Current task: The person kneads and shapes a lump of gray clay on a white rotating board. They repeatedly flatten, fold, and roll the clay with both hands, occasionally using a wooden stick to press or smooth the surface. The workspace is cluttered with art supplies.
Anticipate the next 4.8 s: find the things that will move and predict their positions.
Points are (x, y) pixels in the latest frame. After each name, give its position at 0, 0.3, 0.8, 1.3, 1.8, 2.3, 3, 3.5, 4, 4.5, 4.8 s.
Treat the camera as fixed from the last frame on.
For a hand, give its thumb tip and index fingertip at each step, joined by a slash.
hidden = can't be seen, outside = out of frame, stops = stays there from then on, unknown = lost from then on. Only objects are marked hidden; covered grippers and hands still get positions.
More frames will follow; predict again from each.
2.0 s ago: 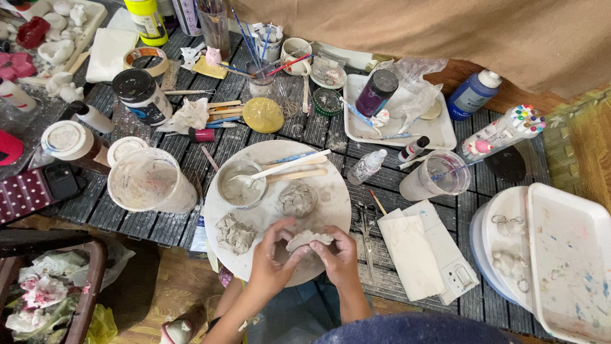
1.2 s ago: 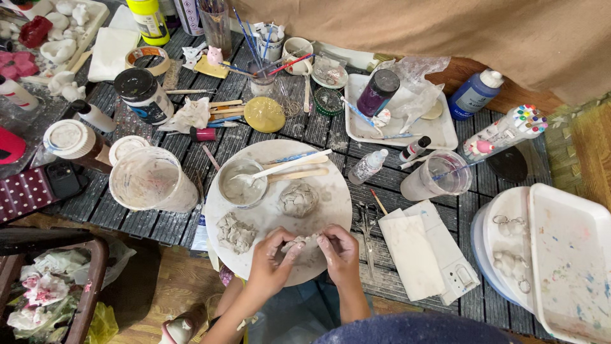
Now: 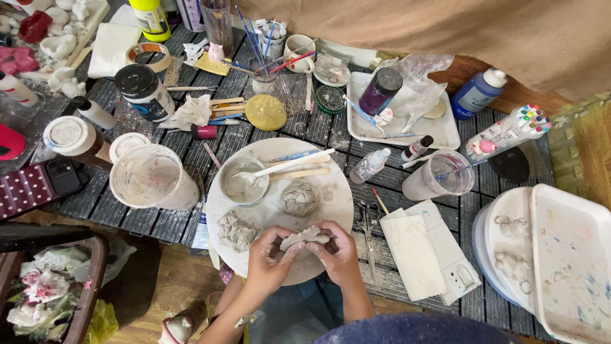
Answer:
flat gray clay slab: (305, 237) (306, 244) (292, 243) (296, 247) (294, 249) (288, 251) (288, 243) (288, 246) (287, 242) (291, 240) (296, 236)
left hand: (300, 246)/(294, 237) (305, 254)/(297, 242) (286, 273)/(280, 239) (290, 273)/(279, 241) (294, 270)/(289, 238) (283, 277)/(282, 242) (277, 272)/(276, 243) (279, 272)/(274, 243) (288, 287)/(298, 263) (297, 282)/(294, 253) (297, 280)/(300, 256)
right hand: (310, 246)/(314, 226) (314, 246)/(315, 227) (316, 246)/(314, 235) (319, 257)/(319, 236) (306, 253)/(302, 227) (305, 253)/(292, 231) (298, 262)/(291, 246) (310, 259)/(302, 241) (306, 263)/(302, 249) (305, 250)/(323, 220) (307, 233)/(324, 211)

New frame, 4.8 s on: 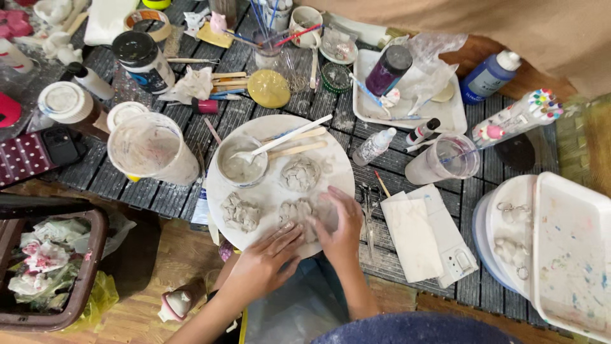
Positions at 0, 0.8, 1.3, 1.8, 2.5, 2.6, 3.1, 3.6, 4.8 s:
flat gray clay slab: (298, 218) (290, 224) (285, 228) (290, 231) (293, 226) (296, 228) (295, 227) (290, 224) (306, 225)
left hand: (297, 261)/(301, 237) (275, 248)/(277, 231) (272, 249)/(275, 232) (291, 249)/(277, 216) (291, 244)/(281, 219) (293, 248)/(282, 216) (292, 253)/(282, 213) (285, 247)/(275, 220) (312, 264)/(307, 224)
right hand: (309, 216)/(327, 193) (313, 230)/(307, 211) (279, 242)/(285, 223) (303, 222)/(301, 205) (311, 224)/(304, 203) (318, 224)/(307, 203) (316, 231)/(303, 206) (300, 240)/(305, 208) (321, 236)/(318, 214)

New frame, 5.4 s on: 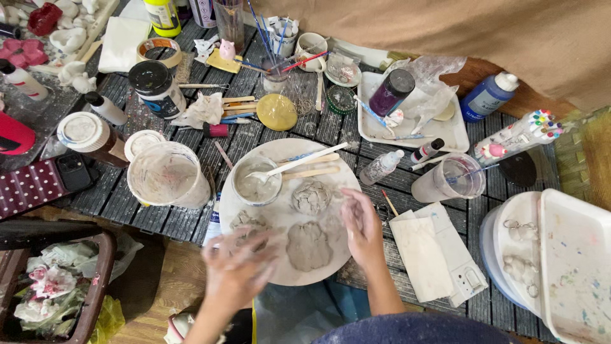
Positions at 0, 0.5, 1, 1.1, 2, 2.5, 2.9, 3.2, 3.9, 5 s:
long white plastic spoon: (296, 162) (296, 162) (296, 171) (291, 178) (283, 192) (354, 205) (376, 244) (378, 248) (380, 251) (395, 258)
small cup of clay slip: (257, 182) (257, 182) (257, 182) (257, 182) (249, 200) stops
left hand: (273, 262)/(271, 253) (305, 272)/(299, 244) (300, 270)/(290, 251) (287, 264)/(275, 244) (266, 224)/(218, 173) (258, 236)/(209, 201) (309, 264)/(300, 243) (311, 260)/(306, 244) stops
right hand: (343, 210)/(344, 195) (323, 165)/(318, 147) (322, 173)/(317, 169) (314, 182)/(308, 178) (313, 184)/(303, 182) (400, 210)/(396, 204) (418, 256)/(407, 250) (415, 262)/(407, 258) (424, 268)/(417, 264) (437, 293)/(430, 277)

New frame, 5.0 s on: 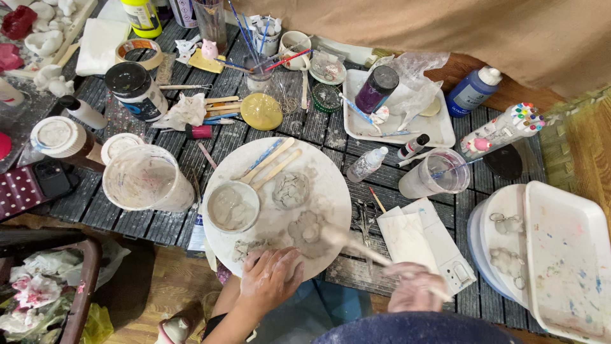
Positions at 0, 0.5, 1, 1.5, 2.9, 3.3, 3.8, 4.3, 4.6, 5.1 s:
long white plastic spoon: (380, 259) (273, 213) (272, 206) (289, 205) (376, 247) (369, 251) (385, 248) (271, 190) stops
rough gray clay lump: (249, 249) (249, 249) (249, 249) (249, 249) (249, 249) (249, 249) (249, 249) (249, 249) (256, 261) (310, 276)
left hand: (298, 265)/(295, 252) (301, 267)/(292, 253) (301, 268)/(292, 255) (300, 268)/(295, 255) (301, 267)/(298, 254) (301, 267)/(299, 254) (293, 277)/(291, 270) (274, 272)/(250, 238) (272, 274)/(253, 243) (305, 288)/(302, 260)
right hand: (421, 293)/(415, 277) (298, 224)/(290, 219) (302, 204)/(289, 204) (326, 201)/(314, 199) (416, 259)/(404, 254) (411, 265)/(396, 262) (426, 262)/(411, 258) (278, 205)/(279, 176) (314, 241)/(319, 221) (302, 280)/(314, 260)

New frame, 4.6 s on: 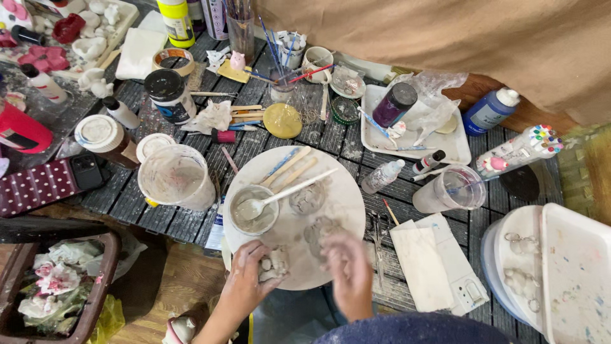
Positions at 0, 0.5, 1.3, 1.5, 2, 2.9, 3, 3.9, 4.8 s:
rough gray clay lump: (272, 263) (325, 281) (298, 256) (303, 255) (318, 251) stops
small gray clay piece: hidden hidden (366, 256) (365, 264) (369, 277) (348, 263) (343, 269) (304, 246) (320, 244)
left hand: (284, 278)/(268, 246) (316, 294)/(315, 266) (298, 262)/(287, 239) (302, 268)/(293, 243) (317, 275)/(318, 254) (336, 285)/(338, 252) (335, 287)/(337, 255) (297, 258)/(296, 242) (316, 261)/(307, 237)
right hand: (329, 247)/(334, 228) (316, 285)/(328, 267) (371, 263)/(364, 241) (371, 262)/(361, 250) (399, 265)/(374, 283) (339, 269)/(343, 242) (339, 273)/(351, 240) (333, 208)/(345, 180) (320, 252)/(316, 231)

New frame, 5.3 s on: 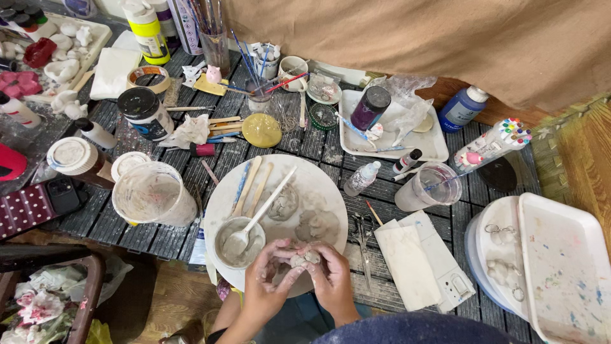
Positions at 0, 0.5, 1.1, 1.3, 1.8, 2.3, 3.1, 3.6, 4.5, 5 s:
small gray clay piece: (305, 258) (297, 256) (304, 262) (299, 261) (304, 269) (300, 272) (298, 259) (295, 269) (302, 274) (297, 264)
left hand: (301, 269)/(287, 242) (291, 270)/(282, 248) (294, 276)/(288, 258) (293, 271)/(286, 260) (296, 277)/(287, 258) (291, 270)/(287, 265) (290, 266)/(286, 255) (290, 273)/(289, 262) (299, 284)/(295, 267) (290, 266)/(283, 265)
right hand: (305, 261)/(304, 252) (298, 265)/(297, 242) (307, 269)/(307, 254) (308, 265)/(308, 254) (304, 270)/(305, 259) (302, 269)/(303, 262) (298, 268)/(296, 254) (299, 272)/(303, 266) (302, 273)/(304, 264) (302, 266)/(303, 264)

